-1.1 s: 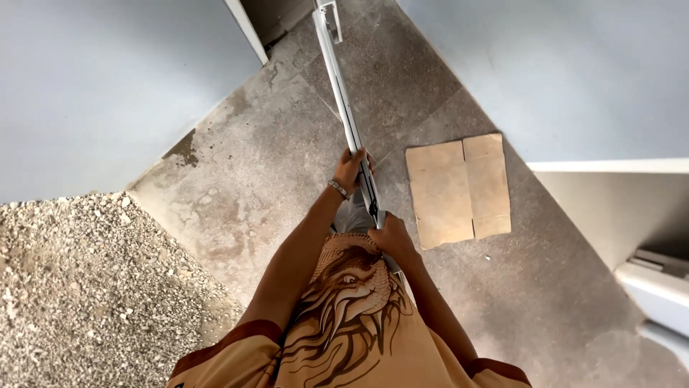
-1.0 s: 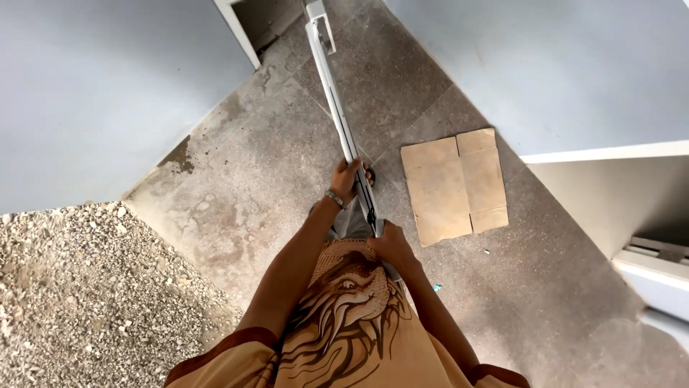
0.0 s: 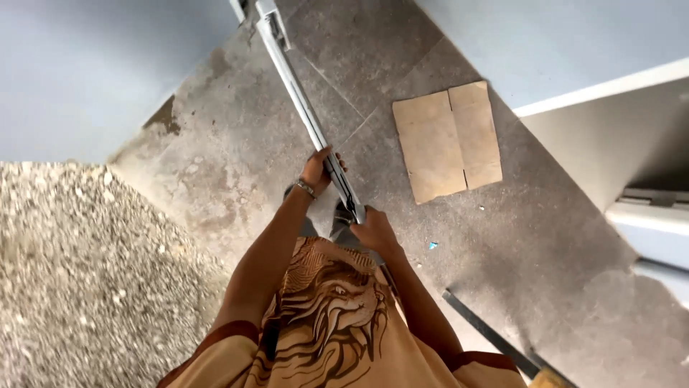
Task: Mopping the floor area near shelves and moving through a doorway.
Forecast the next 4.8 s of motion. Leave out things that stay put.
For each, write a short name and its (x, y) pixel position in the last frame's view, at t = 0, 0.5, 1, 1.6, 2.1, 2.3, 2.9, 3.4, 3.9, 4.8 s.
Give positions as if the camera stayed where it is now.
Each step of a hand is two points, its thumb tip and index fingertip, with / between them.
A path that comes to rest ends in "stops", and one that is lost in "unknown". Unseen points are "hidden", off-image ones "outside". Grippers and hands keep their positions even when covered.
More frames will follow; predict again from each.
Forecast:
flat mop with metal handle and grey pad: (315, 134) (328, 151) (369, 237) (377, 286) (358, 260) (342, 236) (318, 202) (292, 193) (288, 167) (329, 161)
left hand: (329, 148)/(332, 151) (342, 174)/(337, 178) (361, 253)/(355, 253) (368, 303)/(361, 300) (349, 271)/(343, 269) (336, 249)/(328, 250) (312, 220)/(304, 218) (290, 213)/(283, 210) (290, 198)/(287, 196) (337, 190)/(335, 188)
right hand: (353, 225)/(359, 220) (323, 252)/(340, 242) (308, 305)/(313, 311) (293, 334)/(301, 335) (281, 320)/(291, 318) (265, 298)/(270, 298) (237, 256)/(241, 255) (209, 248)/(219, 252) (232, 250)/(239, 249) (301, 251)/(303, 258)

